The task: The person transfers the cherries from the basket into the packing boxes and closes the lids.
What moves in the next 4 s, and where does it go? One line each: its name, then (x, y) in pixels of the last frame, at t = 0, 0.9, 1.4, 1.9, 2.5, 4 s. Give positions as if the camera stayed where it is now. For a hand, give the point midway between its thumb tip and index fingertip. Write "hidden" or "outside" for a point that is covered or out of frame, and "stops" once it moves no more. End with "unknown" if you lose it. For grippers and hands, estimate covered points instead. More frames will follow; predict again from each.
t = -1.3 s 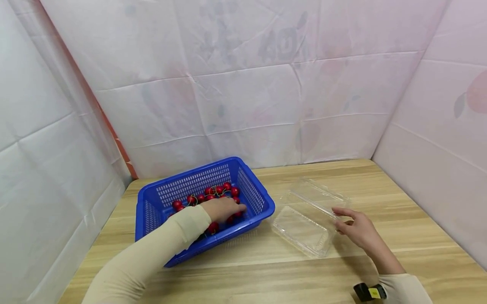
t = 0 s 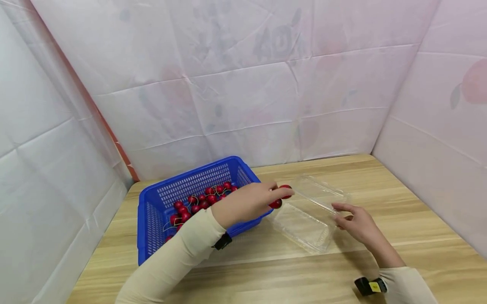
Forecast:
pair of red cherries: (281, 197) (309, 222) (313, 225) (314, 233) (314, 238) (311, 237)
left hand: (292, 200) (324, 227) (328, 230) (328, 236) (320, 244) (311, 224)

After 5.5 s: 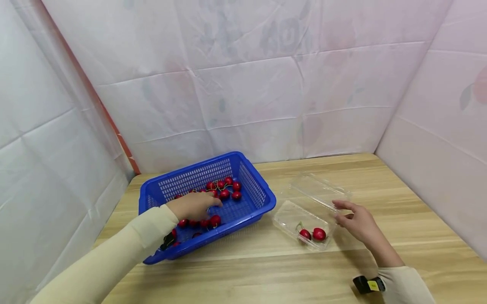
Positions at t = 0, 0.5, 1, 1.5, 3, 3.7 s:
pair of red cherries: (211, 222) (212, 221) (212, 222) (213, 217) (226, 206) (230, 198)
left hand: (222, 216) (218, 226) (220, 226) (216, 222) (228, 207) (241, 191)

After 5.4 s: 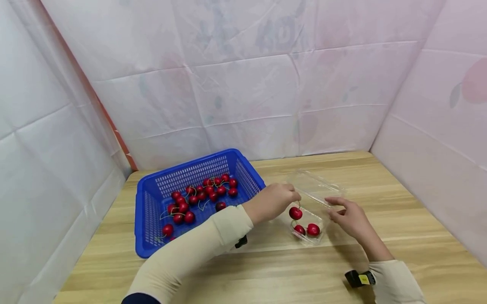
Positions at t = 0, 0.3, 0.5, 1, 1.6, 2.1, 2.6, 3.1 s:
pair of red cherries: (292, 212) (288, 217) (287, 219) (289, 222) (290, 223) (292, 224) (288, 221) (288, 221)
left hand: (306, 203) (302, 208) (300, 211) (302, 214) (305, 213) (309, 215) (305, 214) (283, 198)

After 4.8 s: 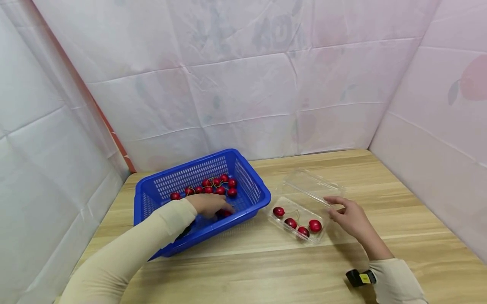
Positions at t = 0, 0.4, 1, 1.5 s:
pair of red cherries: (224, 213) (223, 212) (216, 214) (222, 187)
left hand: (232, 220) (230, 221) (222, 221) (232, 194)

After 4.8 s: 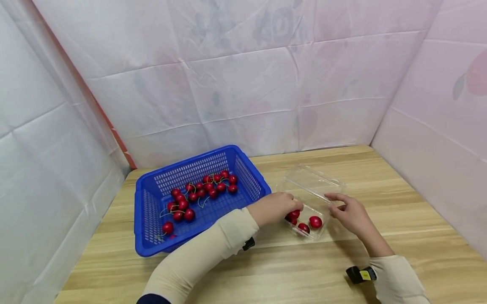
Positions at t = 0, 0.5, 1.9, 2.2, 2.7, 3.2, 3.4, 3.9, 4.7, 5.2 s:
left hand: (303, 214) (300, 218) (309, 218) (304, 219) (299, 227) (283, 233) (277, 226) (234, 211) (182, 209) (180, 214)

